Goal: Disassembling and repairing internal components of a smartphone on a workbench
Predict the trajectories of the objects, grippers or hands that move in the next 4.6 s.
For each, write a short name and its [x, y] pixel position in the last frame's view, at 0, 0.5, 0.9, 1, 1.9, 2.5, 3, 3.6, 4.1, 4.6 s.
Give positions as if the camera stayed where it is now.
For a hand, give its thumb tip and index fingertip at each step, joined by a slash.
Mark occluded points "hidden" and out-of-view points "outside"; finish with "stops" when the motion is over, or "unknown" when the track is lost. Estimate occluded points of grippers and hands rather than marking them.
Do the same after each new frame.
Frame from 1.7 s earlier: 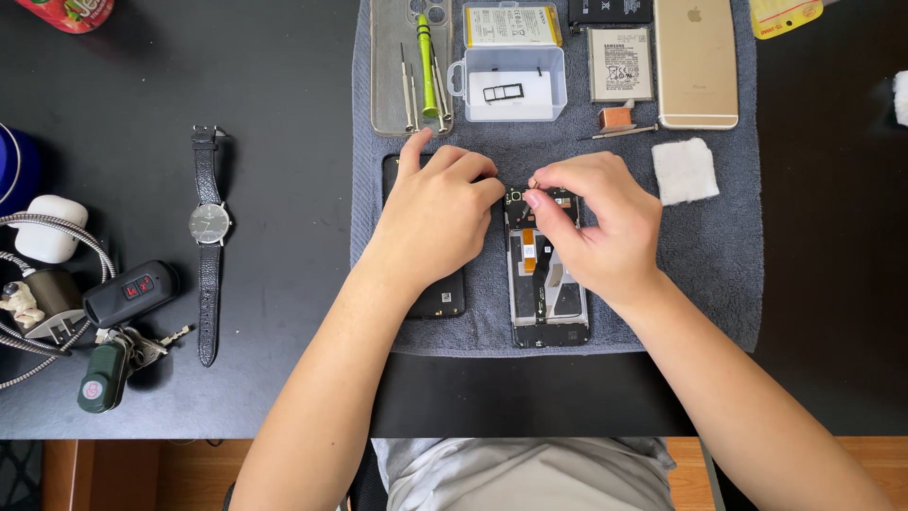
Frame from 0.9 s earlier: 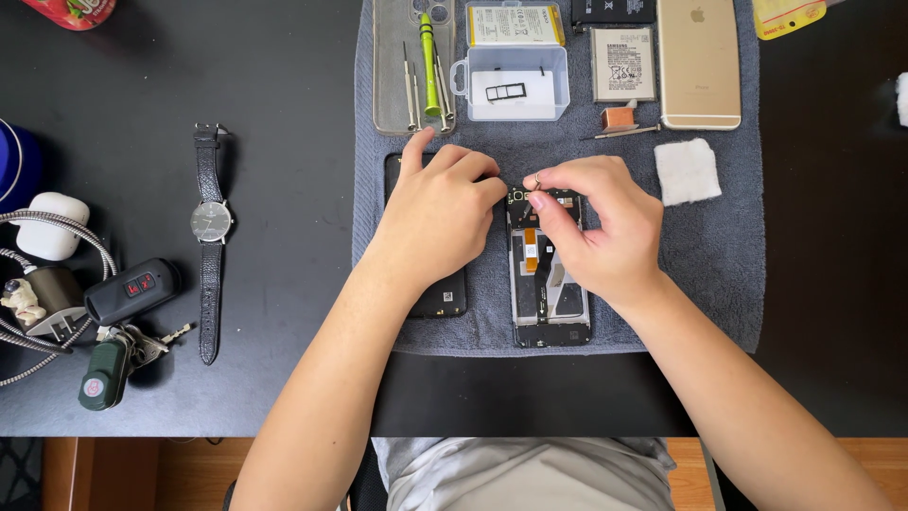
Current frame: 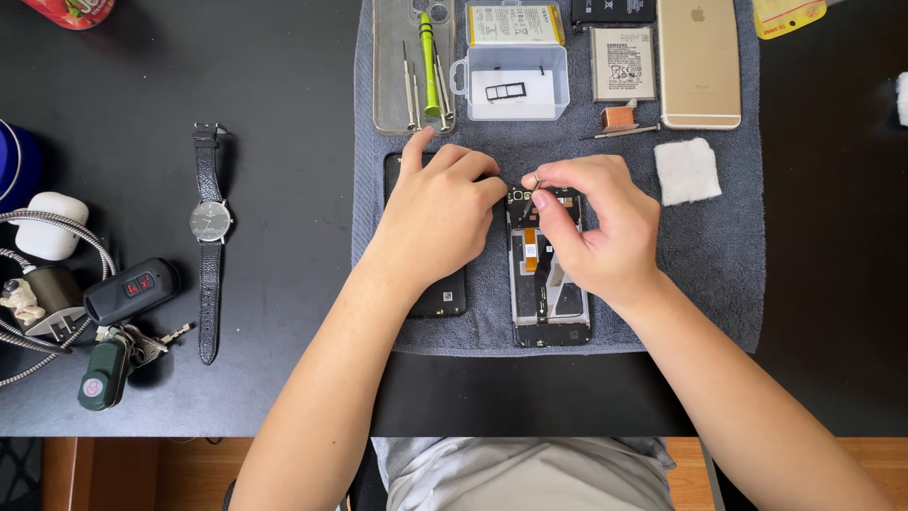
small silver precision screwdriver: [532, 199] [534, 200] [535, 203] [531, 202] [530, 201] [540, 194] [568, 177] [583, 170] stops
left hand: [481, 203]/[494, 199] [481, 204]/[493, 198] [481, 203]/[493, 199] [482, 203]/[494, 199] [484, 202]/[495, 196] [504, 219]/[500, 220] [516, 229]/[515, 222] [523, 214]/[519, 215] [515, 213]/[514, 215] [515, 227]/[510, 222]
right hand: [539, 187]/[540, 171] [539, 188]/[539, 176] [535, 189]/[539, 177] [533, 188]/[540, 179] [531, 186]/[533, 176] [548, 183]/[547, 166] [573, 167]/[588, 151] [588, 157]/[605, 137] stops

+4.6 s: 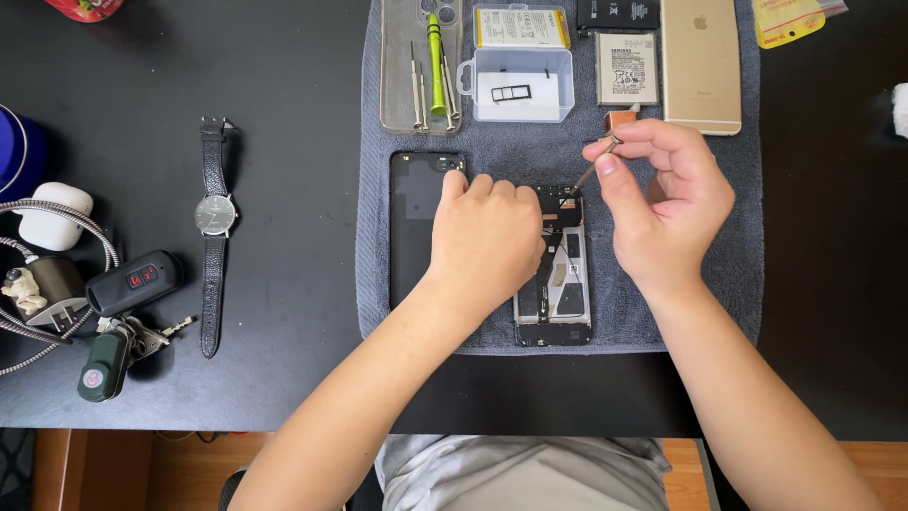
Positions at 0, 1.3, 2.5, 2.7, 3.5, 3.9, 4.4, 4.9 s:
small silver precision screwdriver: [593, 168] [598, 165] [594, 166] [594, 169] [598, 166] [598, 167] [586, 174] [556, 193]
right hand: [598, 154]/[616, 134] [601, 150]/[622, 130] [598, 154]/[615, 131] [599, 153]/[616, 131] [602, 152]/[620, 132] [603, 152]/[621, 130] [587, 158]/[601, 137] [562, 186]/[558, 176]

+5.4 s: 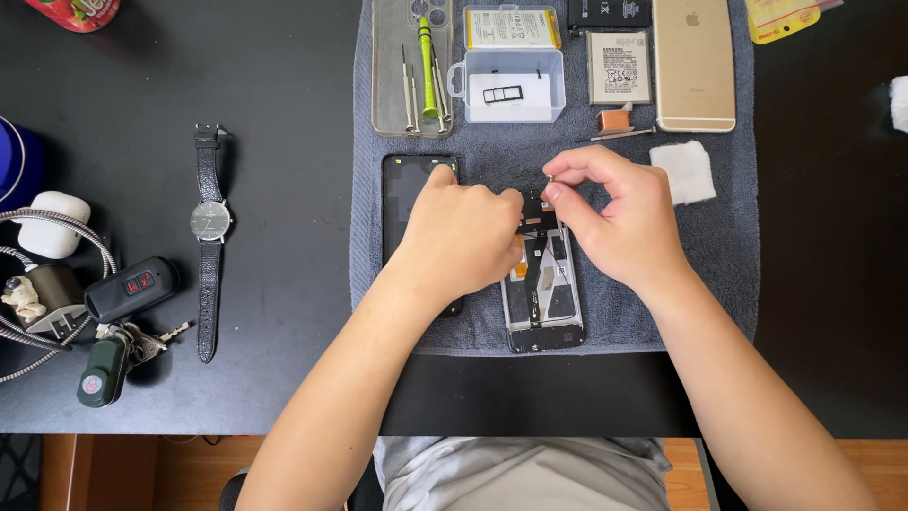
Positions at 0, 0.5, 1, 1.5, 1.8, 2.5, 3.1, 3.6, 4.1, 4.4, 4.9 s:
small silver precision screwdriver: [548, 193] [551, 189] [556, 184] [560, 182] [564, 180] [552, 191] [556, 183] [553, 185] stops
left hand: [498, 233]/[495, 224] [480, 215]/[484, 214] [456, 136]/[461, 136] [462, 74]/[479, 72] [467, 86]/[474, 92] [503, 239]/[505, 195] [507, 247]/[494, 194] [517, 251]/[503, 212] stops
right hand: [552, 187]/[551, 175] [557, 184]/[552, 172] [557, 184]/[554, 170] [561, 184]/[558, 169] [565, 180]/[563, 164] [557, 176]/[562, 168] [561, 169]/[564, 166] [560, 165]/[569, 158] [558, 163]/[567, 159] [556, 165]/[563, 159] [549, 163]/[568, 158]

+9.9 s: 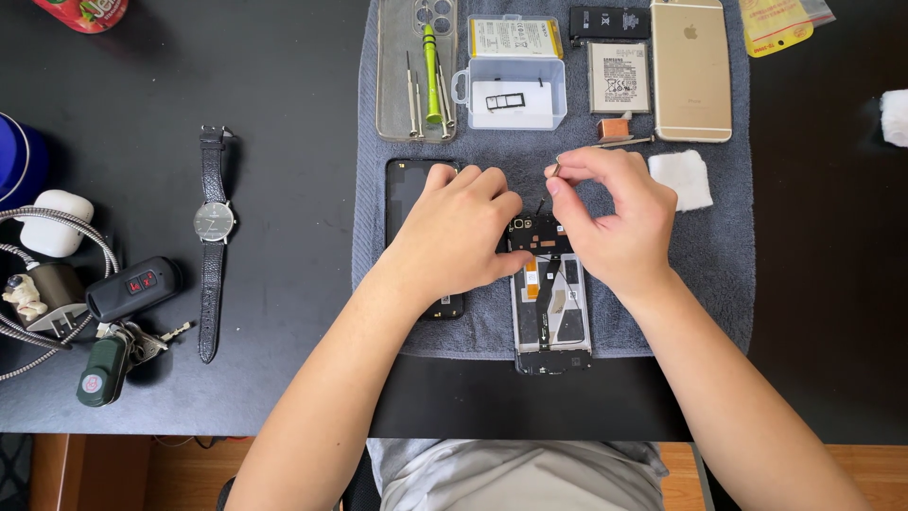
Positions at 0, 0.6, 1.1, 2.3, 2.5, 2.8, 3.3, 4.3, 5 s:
small silver precision screwdriver: [548, 192] [548, 192] [548, 190] [546, 192] [546, 192] [546, 191] [547, 192] [578, 172] [606, 155]
left hand: [518, 256]/[504, 222] [519, 257]/[504, 221] [519, 257]/[506, 221] [520, 258]/[505, 222] [519, 258]/[506, 222] [519, 258]/[506, 222] [519, 258]/[504, 222] [525, 212]/[522, 210] [534, 206]/[538, 206]
right hand: [551, 174]/[564, 162] [550, 174]/[560, 162] [549, 170]/[562, 157] [546, 172]/[558, 157] [547, 173]/[562, 157] [550, 175]/[556, 156] [548, 175]/[559, 156] [579, 164]/[598, 140] [608, 147]/[632, 122]

